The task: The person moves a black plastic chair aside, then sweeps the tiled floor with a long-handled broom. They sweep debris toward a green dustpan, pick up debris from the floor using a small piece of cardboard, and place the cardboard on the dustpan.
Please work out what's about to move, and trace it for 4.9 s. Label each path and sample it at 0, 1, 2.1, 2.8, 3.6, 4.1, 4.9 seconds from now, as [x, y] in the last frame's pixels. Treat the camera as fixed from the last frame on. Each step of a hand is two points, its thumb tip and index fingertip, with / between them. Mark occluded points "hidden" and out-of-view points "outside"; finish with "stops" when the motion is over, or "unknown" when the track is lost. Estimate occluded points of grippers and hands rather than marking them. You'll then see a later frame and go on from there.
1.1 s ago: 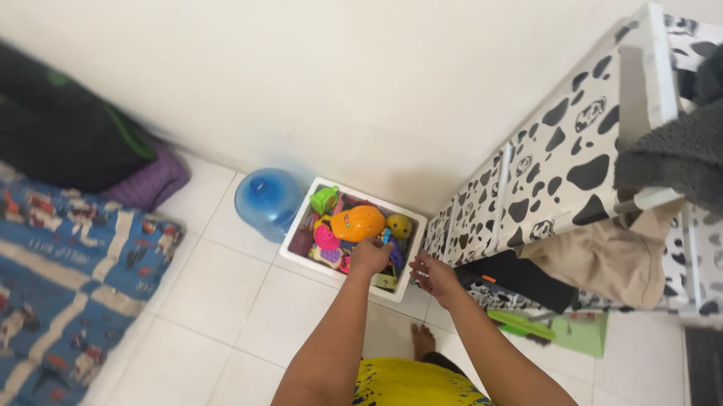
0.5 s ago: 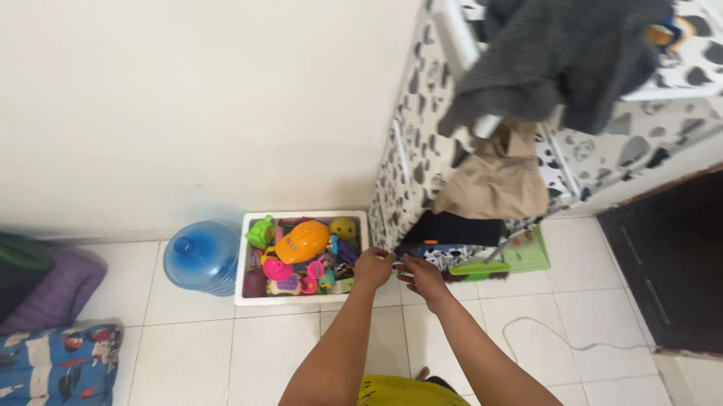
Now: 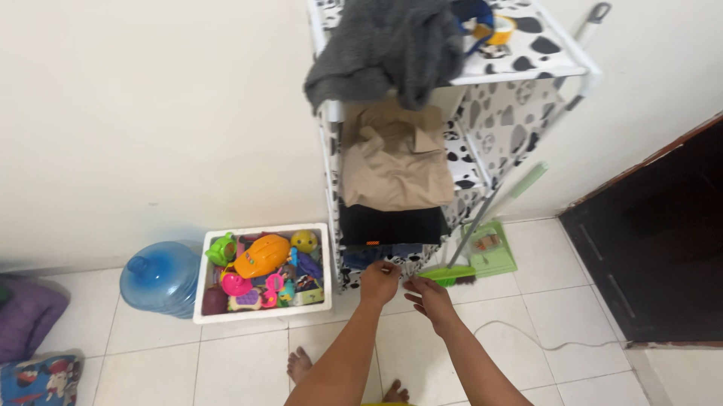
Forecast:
left hand: [398, 267]/[394, 270] [380, 214]/[377, 165] [461, 242]/[455, 206] outside outside outside outside
right hand: [416, 278]/[410, 280] [429, 206]/[429, 162] [480, 264]/[500, 234] outside outside outside outside

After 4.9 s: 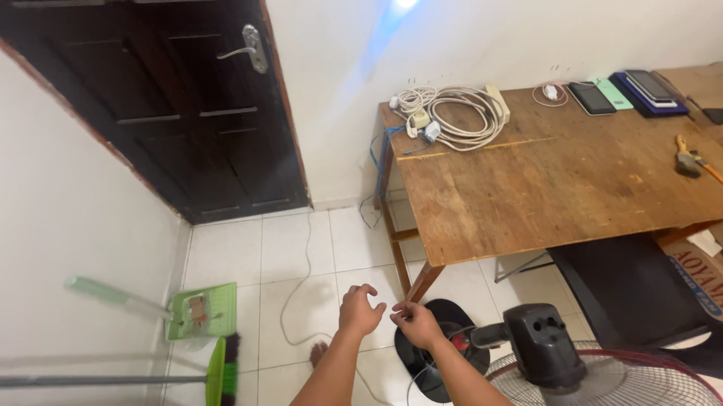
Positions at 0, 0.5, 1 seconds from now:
left hand: [383, 307]/[373, 295] [348, 243]/[341, 236] [352, 231]/[347, 224]
right hand: [393, 315]/[396, 308] [357, 252]/[362, 249] [359, 244]/[363, 241]

